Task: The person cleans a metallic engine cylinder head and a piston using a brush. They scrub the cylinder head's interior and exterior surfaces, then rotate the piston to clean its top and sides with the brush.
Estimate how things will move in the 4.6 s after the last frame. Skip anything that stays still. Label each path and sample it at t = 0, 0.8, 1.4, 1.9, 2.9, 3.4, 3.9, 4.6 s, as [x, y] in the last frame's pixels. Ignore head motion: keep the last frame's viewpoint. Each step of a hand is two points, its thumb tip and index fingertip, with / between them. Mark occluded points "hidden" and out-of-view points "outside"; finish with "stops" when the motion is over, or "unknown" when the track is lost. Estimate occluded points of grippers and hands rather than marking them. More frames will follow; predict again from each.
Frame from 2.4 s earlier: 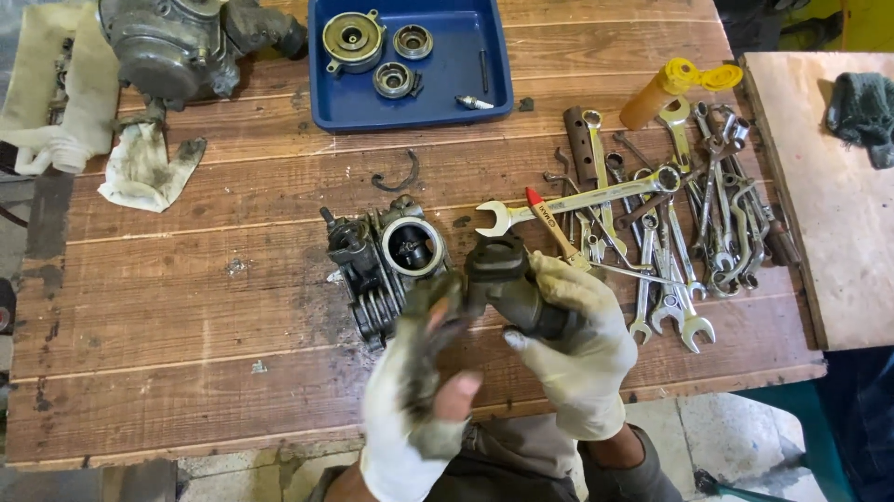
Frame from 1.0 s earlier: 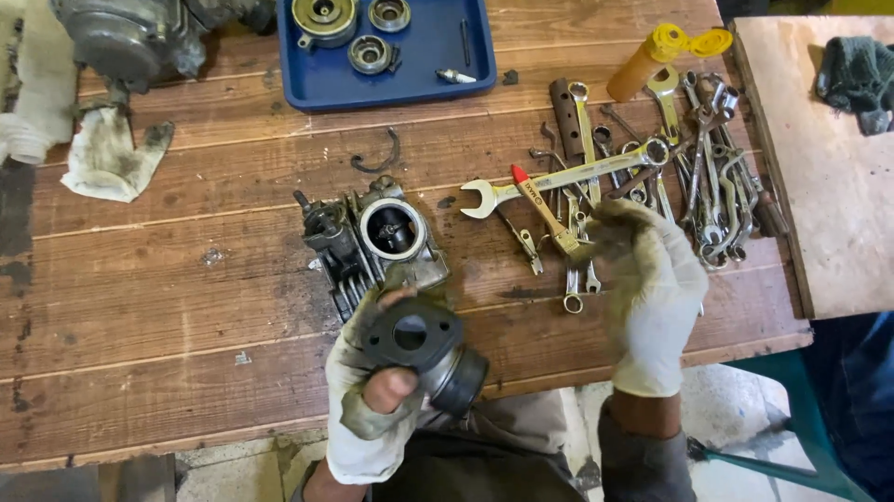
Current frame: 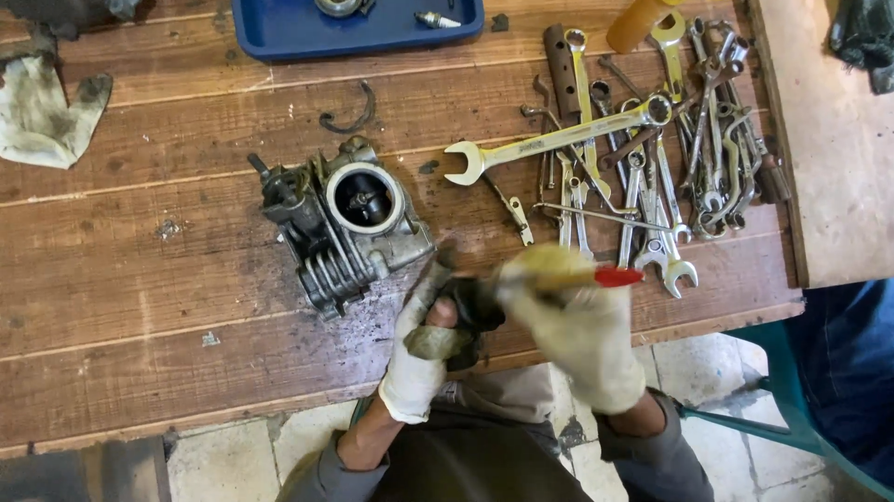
dark metal elbow-shaped engine part with flange: [469, 312] [454, 307] [463, 324] [452, 319] [456, 314] [456, 319] [474, 332] [464, 326]
wooden brush with red-tipped handle: [559, 280] [573, 341] [552, 285] [556, 326] [529, 351] [565, 318] [554, 285] [587, 329]
left hand: [447, 301]/[458, 263] [426, 283]/[445, 263] [455, 288]/[457, 262] [440, 284]/[444, 262] [440, 285]/[440, 256] [435, 289]/[441, 260] [463, 307]/[460, 276] [457, 292]/[450, 268]
right hand: [506, 294]/[513, 278] [520, 317]/[521, 307] [499, 277]/[495, 269] [488, 321]/[490, 311] [491, 329]/[488, 303] [525, 300]/[517, 294] [510, 291]/[506, 268] [525, 311]/[533, 308]

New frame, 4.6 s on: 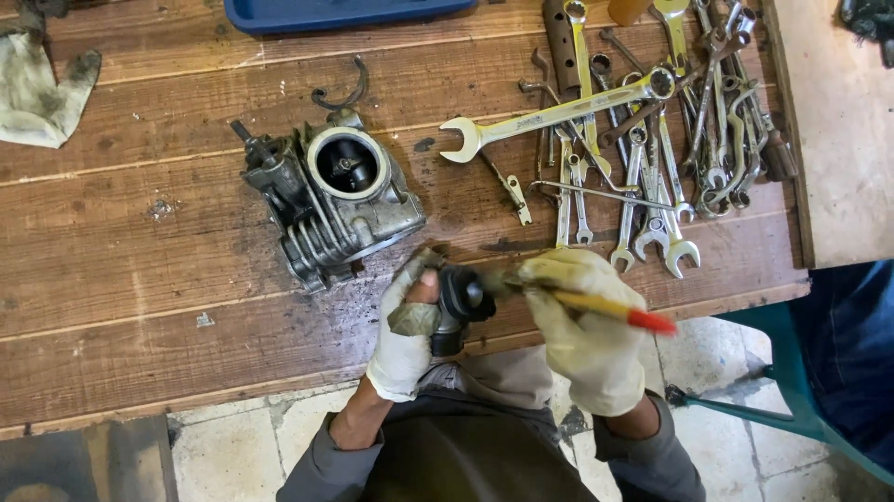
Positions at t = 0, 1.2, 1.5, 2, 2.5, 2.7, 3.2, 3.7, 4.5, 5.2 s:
dark metal elbow-shaped engine part with flange: [458, 305] [470, 312] [470, 295] [468, 283] [477, 296] [476, 303] [466, 305] [458, 307] [445, 308] [447, 304]
wooden brush with red-tipped handle: [580, 300] [564, 245] [607, 267] [527, 346] [556, 271] [554, 248] [592, 307] [542, 256] [588, 307] [579, 333]
left hand: [451, 270]/[444, 246] [455, 274]/[461, 258] [445, 269]/[453, 244] [443, 263]/[450, 234] [454, 268]/[468, 269] [460, 273]/[465, 251] [459, 275]/[458, 246] [447, 279]/[448, 249] [427, 266]/[448, 251] [429, 252]/[455, 274]
right hand: [518, 286]/[526, 283] [519, 255]/[529, 244] [544, 261]/[548, 258] [492, 317]/[490, 298] [505, 264]/[510, 255] [508, 241]/[513, 238] [522, 298]/[521, 288] [498, 276]/[501, 264] [537, 297]/[536, 289] [517, 318]/[518, 304]

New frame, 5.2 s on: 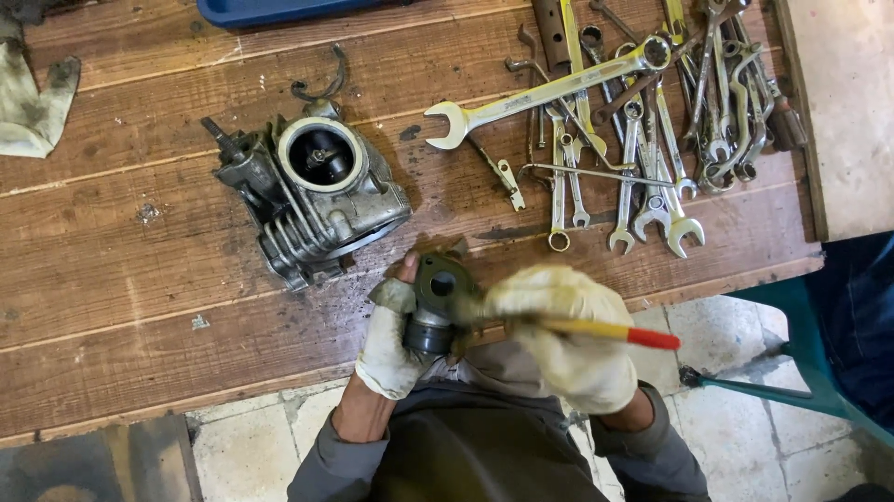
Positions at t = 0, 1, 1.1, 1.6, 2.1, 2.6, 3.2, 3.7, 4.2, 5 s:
dark metal elbow-shaped engine part with flange: [437, 301] [444, 315] [438, 312] [432, 295] [427, 290] [468, 268] [453, 286] [451, 292] [461, 303] [461, 315]
wooden brush with red-tipped handle: [570, 326] [555, 241] [559, 253] [559, 317] [556, 295] [510, 322] [597, 296] [545, 269] [567, 236] [531, 294]
left hand: [417, 248]/[445, 271] [416, 264]/[470, 276] [416, 264]/[474, 273] [410, 271]/[462, 268] [413, 258]/[458, 268] [439, 254]/[461, 260] [446, 263]/[442, 241] [460, 301]/[468, 254] [471, 324]/[440, 253] [440, 309]/[444, 260]
right hand: [506, 313]/[507, 299] [508, 249]/[515, 231] [503, 251]/[507, 237] [505, 309]/[492, 295] [505, 292]/[505, 291] [463, 308]/[462, 296] [537, 283]/[526, 276] [497, 252]/[494, 241] [531, 259]/[524, 261] [474, 307]/[472, 279]

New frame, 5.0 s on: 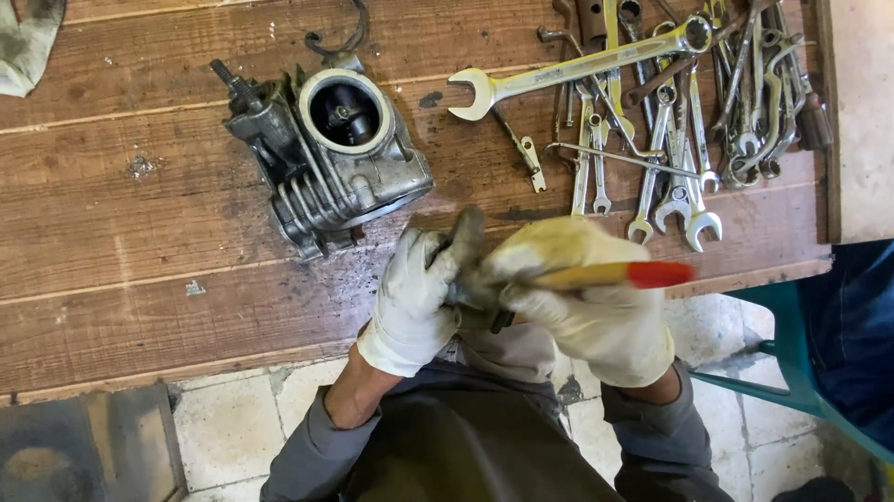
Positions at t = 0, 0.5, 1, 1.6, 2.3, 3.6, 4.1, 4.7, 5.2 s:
dark metal elbow-shaped engine part with flange: [475, 296] [489, 292] [484, 294] [485, 303] [482, 306] [457, 291] [452, 287] [454, 273] [450, 275]
wooden brush with red-tipped handle: [576, 278] [590, 225] [561, 249] [548, 227] [603, 249] [614, 223] [566, 214] [581, 371] [584, 261]
left hand: [451, 288]/[462, 238] [383, 321]/[414, 298] [457, 286]/[456, 236] [459, 261]/[440, 221] [459, 251]/[465, 218] [453, 254]/[455, 211] [453, 243]/[455, 211] [422, 233]/[440, 192] [464, 239]/[469, 202]
right hand: [510, 287]/[513, 258] [536, 227]/[538, 219] [521, 246]/[524, 241] [507, 248]/[502, 255] [539, 262]/[534, 258] [543, 229]/[552, 219] [520, 228]/[520, 219] [519, 323]/[524, 321] [536, 240]/[547, 233]

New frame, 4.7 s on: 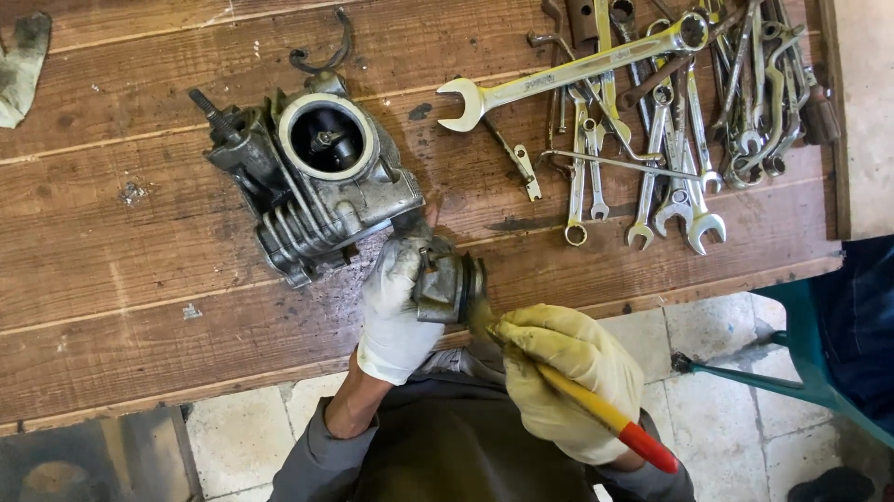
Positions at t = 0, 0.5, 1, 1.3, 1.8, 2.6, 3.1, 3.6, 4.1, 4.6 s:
dark metal elbow-shaped engine part with flange: [447, 289] [442, 292] [465, 271] [461, 264] [471, 258] [486, 254] [474, 257] [481, 267] [481, 268] [485, 284]
wooden brush with red-tipped handle: [576, 393] [578, 275] [630, 310] [635, 319] [567, 334] [588, 356] [585, 293] [652, 272] [599, 280] [588, 279]
left hand: [412, 251]/[431, 205] [455, 255]/[459, 216] [493, 299]/[470, 238] [489, 299]/[460, 226] [492, 300]/[443, 213] [488, 301]/[442, 222] [489, 308]/[444, 209] [497, 303]/[450, 234] [483, 314]/[397, 244] [511, 344]/[458, 205]
right hand: [511, 343]/[516, 341] [528, 254]/[540, 246] [573, 272]/[584, 266] [571, 275]/[574, 266] [516, 306]/[508, 285] [522, 296]/[523, 292] [537, 291]/[534, 273] [603, 241]/[607, 227] [547, 261]/[553, 244] [542, 268]/[544, 241]

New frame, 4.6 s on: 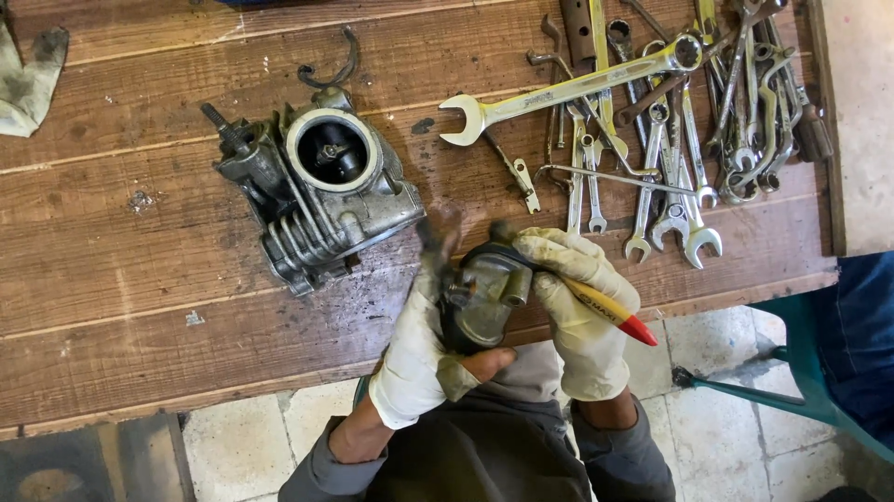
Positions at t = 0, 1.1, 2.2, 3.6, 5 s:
dark metal elbow-shaped engine part with flange: [483, 296] [459, 273] [467, 272] [463, 268] [460, 266]
wooden brush with red-tipped handle: [584, 291] [612, 268] [576, 314] [575, 354] [595, 297]
left hand: [508, 355]/[457, 218] [492, 315]/[435, 218] [494, 309]/[443, 227] [485, 295]/[441, 218] [483, 297]/[437, 216]
right hand: [539, 280]/[541, 254] [571, 255]/[584, 223] [522, 272]/[533, 266] [499, 338]/[497, 321] [557, 277]/[555, 256]

